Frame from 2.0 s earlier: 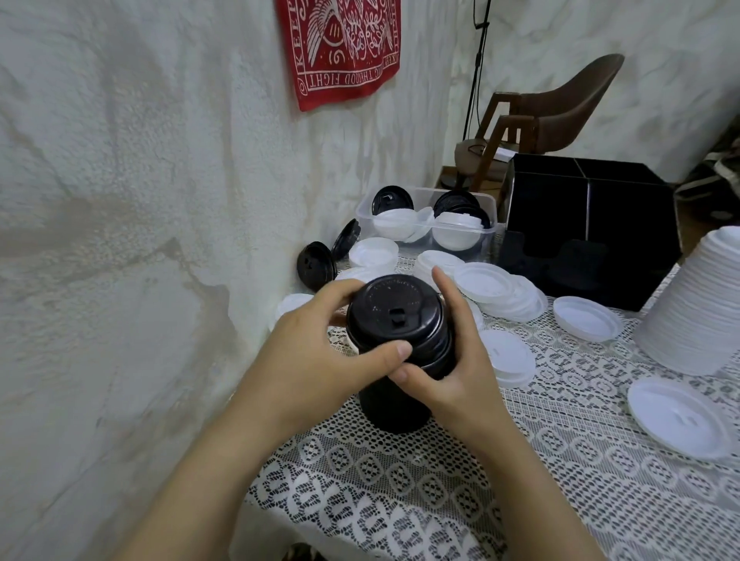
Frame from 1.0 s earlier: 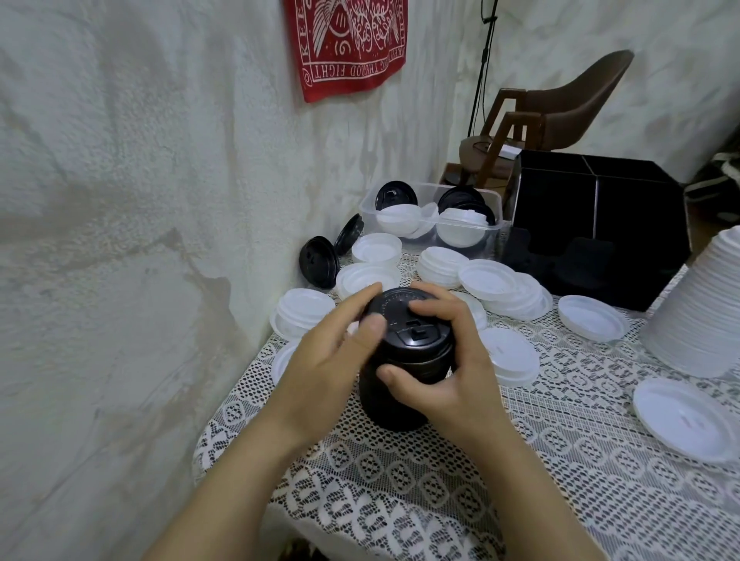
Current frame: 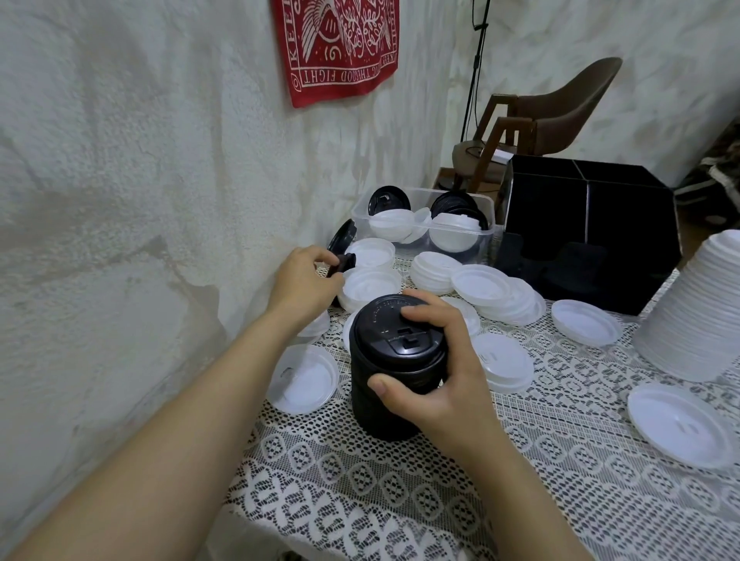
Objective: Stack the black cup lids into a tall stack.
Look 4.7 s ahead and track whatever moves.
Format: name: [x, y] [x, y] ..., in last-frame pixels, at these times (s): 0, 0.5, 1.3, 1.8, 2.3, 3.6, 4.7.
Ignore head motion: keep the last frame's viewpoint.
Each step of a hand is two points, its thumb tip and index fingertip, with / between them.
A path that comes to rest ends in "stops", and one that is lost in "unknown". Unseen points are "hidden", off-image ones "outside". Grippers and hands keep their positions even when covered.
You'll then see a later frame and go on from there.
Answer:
black cup lid: [399, 330] [399, 329] [398, 330] [420, 341] hidden hidden hidden
black cup lid: [340, 267] [361, 280] [361, 266] [380, 296] [402, 330] [396, 324] [398, 324]
black cup lid: [342, 237] [342, 237] [342, 237] [342, 237] [342, 237] [344, 237] [336, 261]
left hand: [337, 273]/[338, 261] [370, 298]/[361, 268] [376, 287]/[358, 250] [409, 336]/[392, 259] [438, 375]/[419, 293] [363, 269]/[354, 249] [323, 274]/[334, 243]
right hand: [372, 381]/[396, 311] [373, 379]/[397, 313] [372, 380]/[398, 313] [368, 386]/[418, 287] [374, 383]/[426, 280] [364, 382]/[398, 306] [364, 382]/[399, 305]

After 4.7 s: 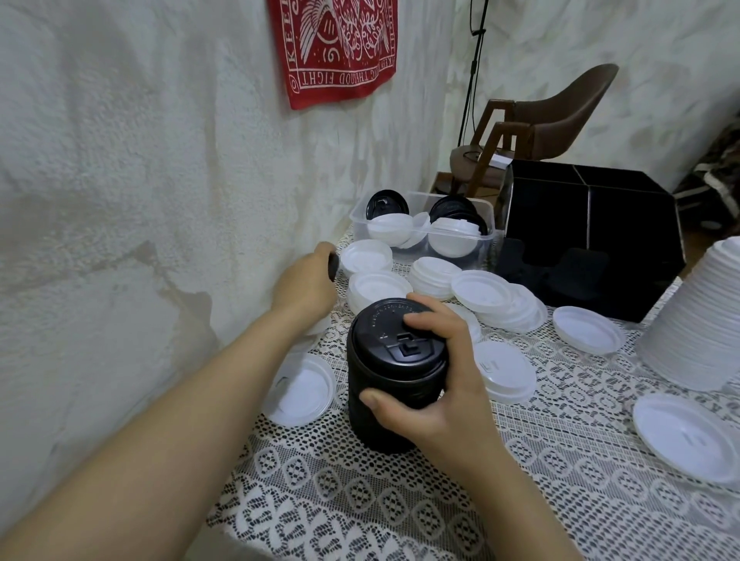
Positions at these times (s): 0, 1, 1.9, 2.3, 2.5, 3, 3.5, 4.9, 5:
tall stack of black lids: [395, 377] [395, 378] [401, 384] [401, 374] [403, 370] [404, 371] [397, 376] [659, 334] [682, 329]
black cup lid: [333, 266] [358, 288] [398, 328] [403, 332] [405, 330] [404, 339] [401, 340] [695, 282] [718, 278]
left hand: [320, 280]/[332, 248] [380, 305]/[352, 276] [434, 373]/[409, 289] [433, 380]/[407, 292] [443, 383]/[408, 296] [430, 385]/[409, 305] [402, 402]/[380, 301] [641, 424]/[614, 324] [647, 411]/[633, 317]
right hand: [363, 395]/[400, 315] [364, 395]/[399, 316] [362, 405]/[432, 286] [362, 396]/[422, 295] [368, 397]/[415, 306] [365, 398]/[414, 319] [360, 408]/[411, 320] [618, 367]/[733, 257] [641, 357]/outside

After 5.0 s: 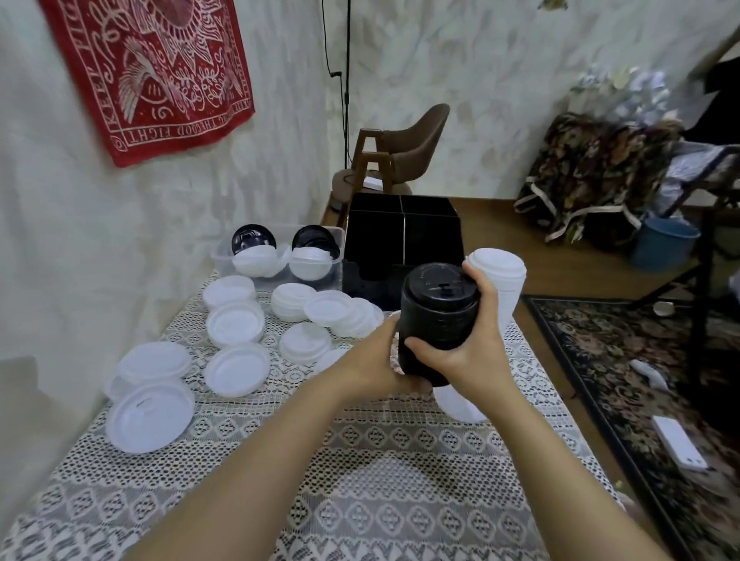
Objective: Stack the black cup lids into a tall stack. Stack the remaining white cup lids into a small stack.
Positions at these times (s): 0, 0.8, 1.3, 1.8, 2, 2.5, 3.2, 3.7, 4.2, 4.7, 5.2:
tall stack of black lids: [437, 322] [421, 310] [415, 306] stops
black cup lid: [441, 286] [426, 278] stops
white cup lid: [458, 404] [458, 404] [458, 404] [458, 404] [458, 399] [458, 388] [365, 423] [318, 432] [296, 435] [289, 420] [283, 423]
white cup lid: [330, 362] [330, 362] [330, 362] [330, 362] [330, 362] [330, 362] [330, 362] [330, 362] [323, 371] [321, 367] [302, 397]
left hand: [428, 384]/[420, 316] [383, 359]/[368, 340] [369, 355]/[355, 336] [374, 356]/[361, 321] [379, 374]/[369, 330] [372, 436]/[361, 390] [374, 454]/[345, 373] [346, 457]/[314, 376] [322, 456]/[296, 381] [304, 444]/[283, 369] [319, 435]/[272, 353]
right hand: [409, 346]/[454, 269] [395, 325]/[437, 264] [391, 317]/[431, 265] [395, 323]/[451, 273] [403, 352]/[439, 301] [433, 396]/[438, 355] [388, 414]/[384, 387] [356, 392]/[352, 365] [323, 393]/[326, 365] [314, 387]/[328, 358] [315, 427]/[301, 379]

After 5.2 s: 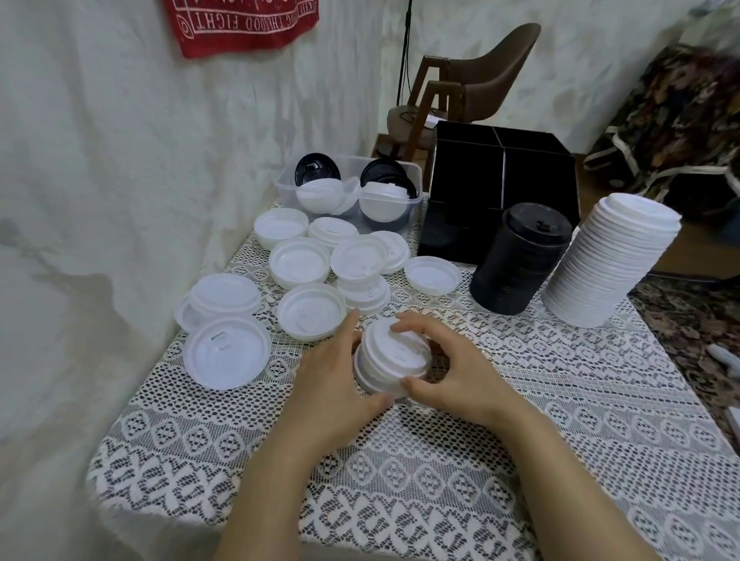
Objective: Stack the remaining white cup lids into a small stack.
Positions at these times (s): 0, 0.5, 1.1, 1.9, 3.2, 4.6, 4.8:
white cup lid: [397, 349] [386, 360] [383, 350] [382, 348] [374, 353] hidden hidden
white cup lid: [432, 275] [432, 275] [432, 274] [437, 309] [409, 323] [381, 349] [381, 350]
left hand: [409, 393]/[354, 297] [394, 397]/[373, 311] [389, 375]/[370, 310] [389, 374]/[370, 310] [399, 378]/[361, 297] [384, 373]/[361, 304] [365, 357]/[366, 309]
right hand: [403, 383]/[388, 329] [392, 395]/[371, 327] [421, 306]/[427, 268] [437, 330]/[432, 317] [390, 352]/[397, 301] [379, 381]/[369, 328] [381, 383]/[369, 331]

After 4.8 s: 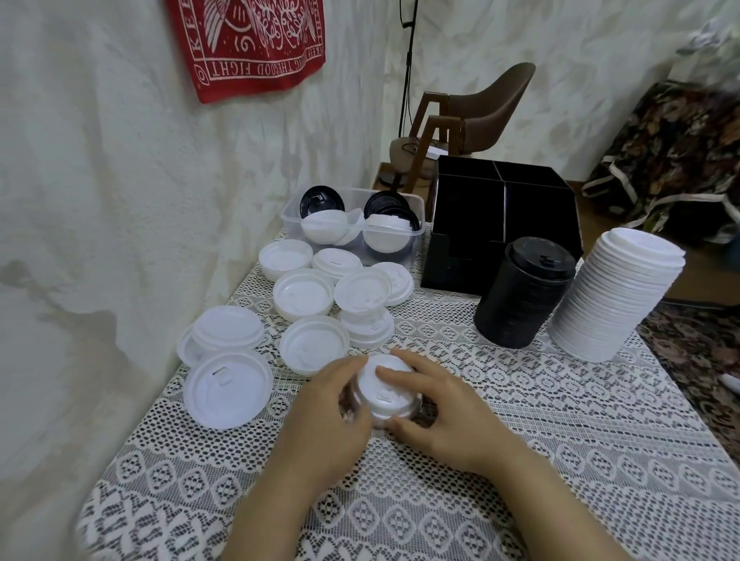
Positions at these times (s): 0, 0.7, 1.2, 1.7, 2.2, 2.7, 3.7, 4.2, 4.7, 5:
white cup lid: [314, 345] [290, 347] [316, 343] [311, 330] [362, 402] [391, 375] [387, 383] stops
white cup lid: hidden hidden hidden [339, 361] [339, 361] [324, 345] [314, 379] [319, 370] stops
left hand: [369, 394]/[370, 343] [293, 394]/[297, 371] [339, 375]/[316, 382] [281, 329]/[288, 314] [344, 343]/[354, 342] [324, 386]/[328, 361] [278, 342]/[286, 337] [343, 366]/[298, 321] stops
right hand: [385, 421]/[373, 365] [390, 424]/[373, 369] [389, 425]/[372, 368] [382, 426]/[374, 358] [366, 449]/[362, 350] [392, 412]/[382, 346] [395, 425]/[373, 356] [391, 424]/[374, 357] stops

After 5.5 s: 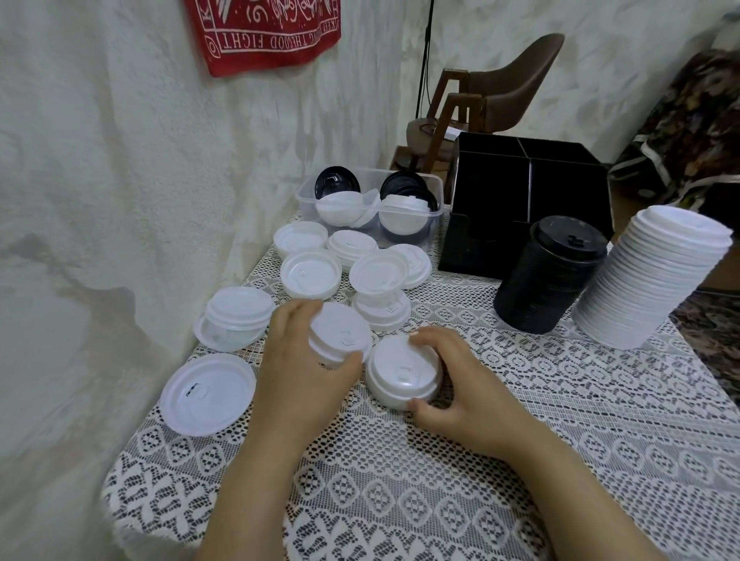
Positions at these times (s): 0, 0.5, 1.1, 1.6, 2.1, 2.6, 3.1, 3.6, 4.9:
white cup lid: [339, 332] [404, 351] [402, 361] [397, 359] [371, 359] [371, 359] [371, 359] hidden hidden
white cup lid: [382, 310] [382, 310] [382, 310] [382, 310] [382, 310] [370, 307] [393, 300] [368, 352] [367, 357]
white cup lid: [208, 393] [208, 393] [208, 393] [208, 393] [208, 393] [208, 393] [208, 393] [208, 393] [263, 362]
left hand: [354, 348]/[322, 294] [409, 375]/[388, 311] [417, 391]/[392, 319] [406, 386]/[385, 315] [373, 378]/[354, 314] [374, 381]/[353, 318] [374, 385]/[354, 316] [378, 399]/[342, 308] [249, 373]/[273, 355]
right hand: [405, 407]/[405, 336] [412, 405]/[424, 310] [412, 394]/[405, 330] [411, 390]/[402, 328] [400, 325]/[399, 292] [374, 329]/[360, 284] [385, 315]/[390, 279] [351, 385]/[360, 323] [358, 397]/[356, 331]

